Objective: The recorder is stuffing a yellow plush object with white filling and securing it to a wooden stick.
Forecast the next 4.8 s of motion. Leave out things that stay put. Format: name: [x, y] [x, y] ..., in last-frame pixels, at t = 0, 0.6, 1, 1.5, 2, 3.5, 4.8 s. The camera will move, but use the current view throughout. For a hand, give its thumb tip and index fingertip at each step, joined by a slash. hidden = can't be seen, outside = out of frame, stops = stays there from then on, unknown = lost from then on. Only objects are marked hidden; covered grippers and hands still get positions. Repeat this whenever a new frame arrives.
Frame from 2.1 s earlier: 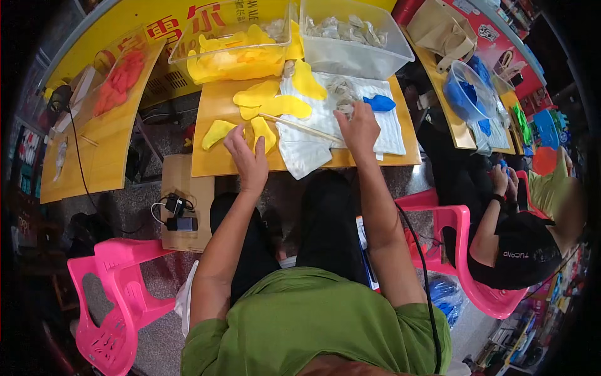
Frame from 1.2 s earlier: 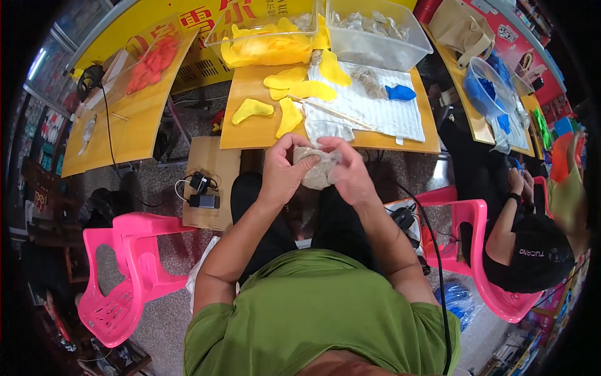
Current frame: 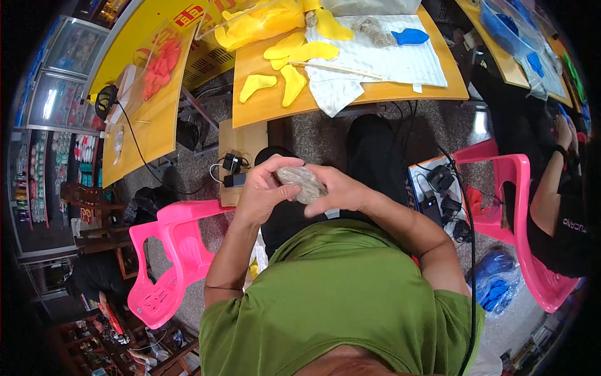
small clear bag of beige filling: [301, 183] [311, 191] [307, 187] [314, 184] [346, 145] [338, 136] [376, 162]
yellow plush shell: [293, 84] [293, 84] [293, 84] [293, 84] [294, 78] [313, 100] [361, 150]
left hand: [300, 184]/[300, 164] [311, 194]/[307, 173] [305, 174]/[298, 171] [322, 190]/[316, 181] [309, 99]/[300, 94] [318, 119]/[311, 120] [354, 154]/[349, 152]
right hand: [304, 199]/[297, 184] [313, 177]/[311, 205] [309, 202]/[310, 201] [318, 190]/[315, 188] [350, 136]/[335, 143] [335, 135]/[336, 143] [376, 161]/[370, 161]

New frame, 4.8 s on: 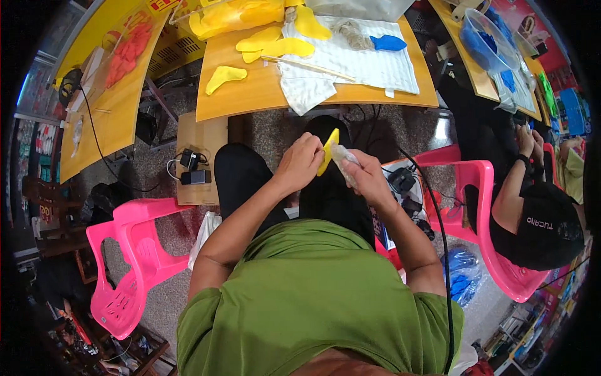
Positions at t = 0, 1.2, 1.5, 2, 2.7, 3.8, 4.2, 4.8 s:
small clear bag of beige filling: [344, 163] [347, 180] [348, 175] [339, 174] [330, 177] [331, 181] stops
yellow plush shell: [328, 150] [343, 155] [338, 154] [323, 148] [317, 148] [322, 157] [324, 175] [314, 173]
left hand: [321, 153]/[317, 151] [336, 170]/[332, 168] [335, 169]/[332, 169] [327, 163]/[323, 162] [328, 168]/[321, 164] [320, 167]/[321, 173] [321, 176]/[321, 179] [315, 173]/[318, 167]
right hand: [345, 162]/[338, 161] [345, 182]/[340, 177] [343, 169]/[342, 166] [341, 168]/[337, 165] [339, 167]/[341, 154] [325, 181]/[333, 176] [334, 171]/[334, 173] [328, 184]/[328, 177]

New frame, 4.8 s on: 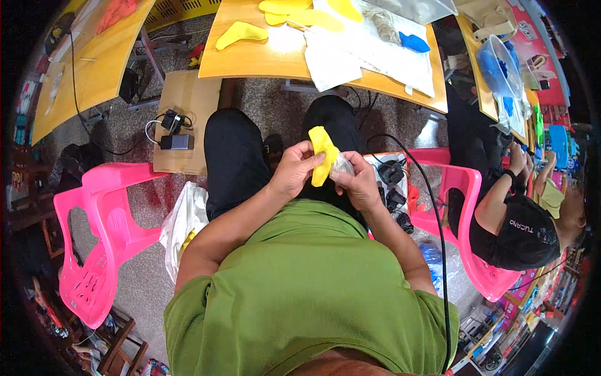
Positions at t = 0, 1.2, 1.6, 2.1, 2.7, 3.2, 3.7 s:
small clear bag of beige filling: [342, 167] [342, 169] [336, 171] [334, 163] [335, 164] [313, 167] [310, 173]
yellow plush shell: [324, 154] [327, 150] [329, 145] [322, 140] [321, 144] stops
left hand: [323, 154]/[325, 147] [333, 172]/[329, 170] [324, 162]/[320, 161] [321, 159]/[316, 159] [327, 162]/[322, 160] [314, 153]/[310, 149] [317, 157]/[323, 145]
right hand: [336, 167]/[335, 160] [336, 164]/[339, 168] [332, 173]/[339, 164] [335, 157]/[334, 155] [333, 161]/[339, 154] [342, 163]/[347, 151] [339, 165]/[337, 162]

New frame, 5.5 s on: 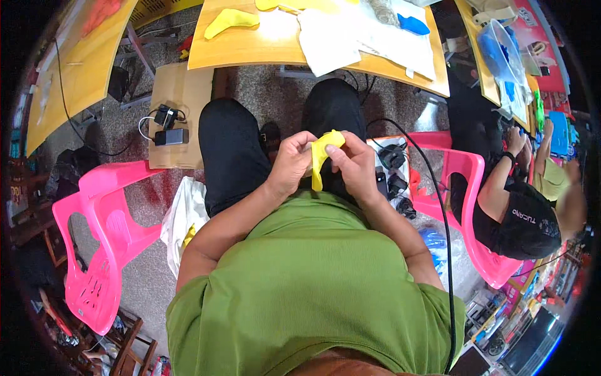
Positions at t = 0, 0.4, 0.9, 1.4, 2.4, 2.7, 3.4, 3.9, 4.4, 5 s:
small clear bag of beige filling: [309, 156] [313, 153] [316, 152] [317, 157] [320, 154] [331, 148] [348, 148] [343, 155] stops
yellow plush shell: [323, 153] [328, 152] [332, 152] [327, 149] [334, 133] [337, 127] [344, 125] [337, 136] [337, 135] [337, 128]
left hand: [320, 144]/[321, 147] [324, 151]/[323, 151] [326, 154]/[327, 150] [321, 150]/[320, 152] [320, 135]/[323, 140] [323, 132]/[326, 133] [336, 142]/[332, 138] [330, 137]/[329, 145] [331, 135]/[329, 146] [330, 147]/[329, 142]
right hand: [328, 149]/[329, 142] [333, 145]/[335, 139] [341, 137]/[333, 133] [329, 162]/[331, 153] [336, 166]/[343, 149] [327, 156]/[337, 140] [349, 138]/[354, 137] [343, 148]/[347, 147] [343, 143]/[343, 142] [338, 144]/[339, 145]

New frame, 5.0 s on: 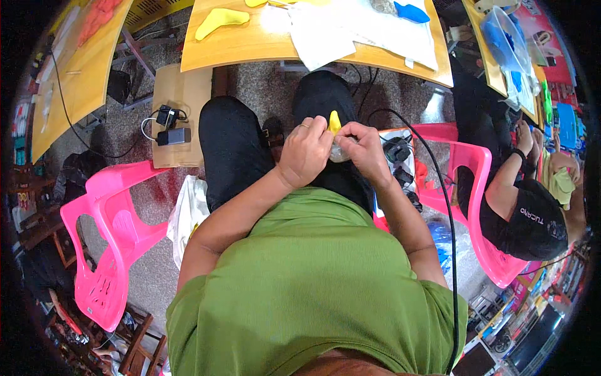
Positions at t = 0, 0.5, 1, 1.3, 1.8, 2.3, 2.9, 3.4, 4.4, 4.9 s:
small clear bag of beige filling: [339, 150] [340, 144] [338, 136] [326, 142] [326, 137] [319, 141] [319, 152] [320, 157] [321, 154] [318, 162]
yellow plush shell: [334, 123] [330, 124] [328, 118] [323, 118] [320, 117] [316, 121] [320, 129] [323, 140] [318, 142] [320, 145]
left hand: [327, 143]/[325, 137] [329, 135]/[323, 134] [329, 132]/[325, 129] [325, 127]/[320, 127] [326, 134]/[319, 125] [318, 136]/[311, 132] [320, 144]/[312, 141] [318, 141]/[310, 142] [315, 147]/[314, 145] [316, 151]/[308, 150]
right hand: [336, 140]/[337, 140] [343, 140]/[342, 132] [334, 132]/[343, 124] [331, 141]/[333, 132] [330, 123]/[338, 123] [335, 128]/[333, 126] [330, 142]/[332, 141] [326, 149]/[327, 152] [327, 146]/[327, 151] [326, 159]/[329, 160]

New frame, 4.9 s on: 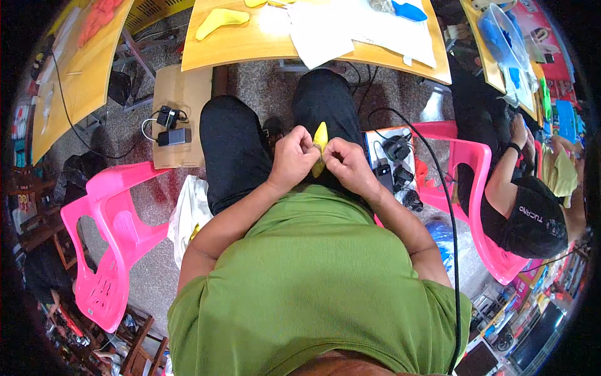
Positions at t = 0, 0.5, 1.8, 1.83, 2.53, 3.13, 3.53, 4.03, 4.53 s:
small clear bag of beige filling: [318, 160] [322, 157] [349, 146] [342, 146] [336, 152] [324, 144] [328, 147] hidden hidden
yellow plush shell: [320, 143] [324, 148] [334, 143] [334, 146] [323, 155] [313, 150] stops
left hand: [316, 148]/[308, 147] [323, 147]/[317, 146] [293, 139]/[290, 136] [292, 140]/[290, 135] [323, 168]/[326, 153] [305, 150]/[310, 138] [309, 154]/[314, 141] stops
right hand: [326, 156]/[329, 157] [328, 154]/[330, 155] [346, 153]/[342, 140] [346, 151]/[343, 139] [333, 166]/[337, 151] [336, 163]/[346, 147] [328, 169]/[337, 158] [322, 165]/[330, 156] [321, 159]/[329, 152]

